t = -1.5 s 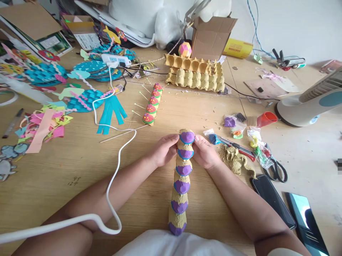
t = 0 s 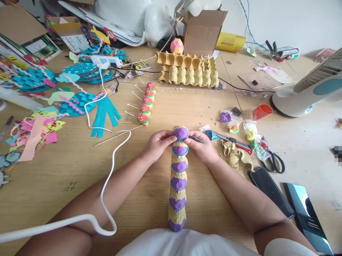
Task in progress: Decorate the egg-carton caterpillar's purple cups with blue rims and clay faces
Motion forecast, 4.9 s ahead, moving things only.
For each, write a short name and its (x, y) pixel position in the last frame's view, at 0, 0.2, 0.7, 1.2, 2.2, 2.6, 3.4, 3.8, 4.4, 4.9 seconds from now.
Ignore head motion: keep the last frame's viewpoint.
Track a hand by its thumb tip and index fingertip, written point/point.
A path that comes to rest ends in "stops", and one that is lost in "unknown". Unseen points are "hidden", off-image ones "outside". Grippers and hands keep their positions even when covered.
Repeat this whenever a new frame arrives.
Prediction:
egg-carton caterpillar with purple cups: (178, 179) (179, 179) (179, 178) (178, 173) (176, 175) (177, 176) (178, 169) (180, 168) stops
thin blue sculpting tool: (197, 140) (197, 140) (197, 141) (194, 132) (196, 142) (195, 142) (197, 136) (197, 135) (203, 133) (195, 148)
left hand: (177, 137)/(177, 136) (179, 139)/(178, 136) (178, 137)/(179, 136) (175, 133)/(176, 134) (175, 134)/(176, 135) (175, 134)/(175, 136) (176, 134)/(177, 129) (173, 134)/(171, 131) (167, 133)/(168, 128) (171, 134)/(171, 128)
right hand: (184, 140)/(184, 137) (184, 140)/(184, 137) (182, 140)/(183, 139) (197, 131)/(194, 132) (184, 140)/(188, 143) (184, 139)/(187, 143) (193, 134)/(196, 137) (193, 134)/(195, 137) (197, 129)/(200, 134) (188, 142)/(184, 141)

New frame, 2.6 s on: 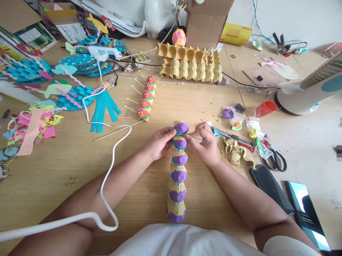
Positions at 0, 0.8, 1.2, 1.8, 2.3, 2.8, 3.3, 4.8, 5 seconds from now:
egg-carton caterpillar with purple cups: (178, 173) (179, 165) (181, 165) stops
thin blue sculpting tool: (198, 139) (200, 133) (200, 132) (206, 130) (197, 146) (208, 157) (209, 165) stops
small bag of orange clay: (237, 124) (237, 124) (237, 124) (237, 124) (237, 124) (237, 124) (237, 124) (280, 112) (250, 122)
left hand: (177, 130)/(177, 133) (177, 130)/(178, 125) (175, 130)/(172, 127) (169, 129)/(169, 124) (172, 130)/(172, 124) stops
right hand: (186, 136)/(189, 140) (196, 130)/(198, 134) (195, 131)/(197, 134) (200, 126)/(202, 131) (189, 138)/(185, 137) (210, 161)/(204, 155) (219, 154)/(213, 150) (278, 116)/(287, 107) (253, 125)/(258, 119)

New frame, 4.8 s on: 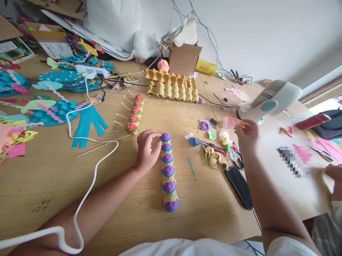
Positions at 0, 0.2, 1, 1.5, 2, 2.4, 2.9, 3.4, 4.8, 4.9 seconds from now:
small bag of orange clay: (237, 124) (219, 132) (219, 126) (222, 129) (220, 127) stops
right hand: (236, 128)/(240, 121) (220, 135)/(224, 130) (222, 126)/(223, 128) (223, 128)/(224, 127) (236, 138)/(235, 136) (231, 147)/(233, 144) (230, 148)/(232, 146) (231, 152)/(228, 151) (212, 123)/(209, 119) (213, 123)/(210, 120)

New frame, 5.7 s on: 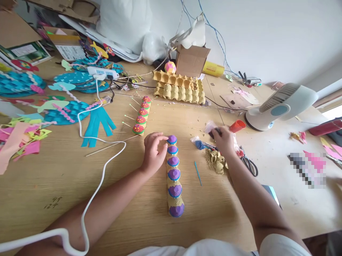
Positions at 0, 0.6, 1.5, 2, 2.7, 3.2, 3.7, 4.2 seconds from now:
small bag of black clay: (213, 131) (183, 149) (173, 148) (173, 147) (173, 147) (173, 146) (173, 147) (177, 145)
small bag of blue clay: (198, 144) (198, 144) (195, 143) (202, 140) (197, 145) (198, 145) (211, 137) (208, 135)
left hand: (165, 143)/(167, 139) (171, 147)/(173, 144) (163, 145)/(165, 146) (163, 145)/(165, 146) (163, 145)/(165, 145) (163, 145)/(165, 145) (163, 145)/(166, 145) (171, 150)/(173, 150)
right hand: (214, 129)/(214, 133) (185, 147)/(183, 153) (192, 144)/(195, 138) (205, 134)/(204, 135) (196, 138)/(196, 141) (202, 135)/(200, 142) (205, 136)/(209, 129) (173, 156)/(171, 157)

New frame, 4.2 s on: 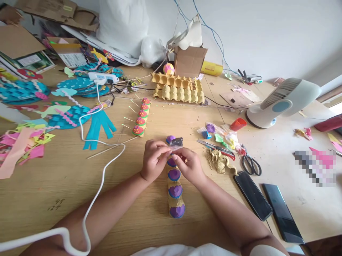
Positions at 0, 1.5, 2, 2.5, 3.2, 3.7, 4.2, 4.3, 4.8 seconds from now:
left hand: (170, 150)/(172, 150) (175, 155)/(176, 156) (175, 156)/(177, 158) (174, 156)/(175, 159) (175, 156)/(175, 158) (174, 156)/(176, 157) (174, 157)/(178, 158) (174, 157)/(178, 158) (170, 152)/(172, 152)
right hand: (171, 156)/(170, 157) (180, 161)/(176, 162) (180, 158)/(179, 162) (180, 157)/(183, 165) (180, 158)/(181, 164) (180, 160)/(178, 162) (180, 160)/(180, 165) stops

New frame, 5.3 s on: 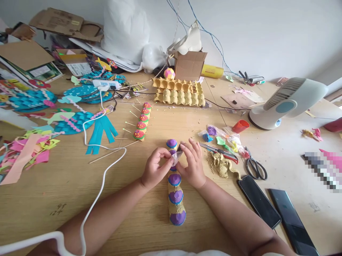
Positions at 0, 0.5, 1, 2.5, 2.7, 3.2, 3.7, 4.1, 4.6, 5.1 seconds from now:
small bag of black clay: (176, 156) (179, 157) (179, 155) (179, 157) (179, 156) (180, 156) (180, 157) (181, 158) (182, 153) (182, 157)
left hand: (171, 157)/(169, 156) (171, 156)/(175, 155) (173, 154)/(175, 151) (174, 156)/(176, 154) (173, 154)/(175, 153) (176, 157)/(178, 153) (177, 159)/(178, 155) (175, 157)/(176, 159) (165, 150)/(166, 146) (174, 158)/(170, 146)
right hand: (178, 160)/(179, 146) (177, 162)/(179, 144) (176, 163)/(182, 146) (182, 158)/(180, 158) (181, 158)/(180, 153) (181, 157)/(179, 155) (179, 158)/(182, 154) (179, 160)/(180, 153) (181, 154)/(186, 153) (181, 155)/(180, 158)

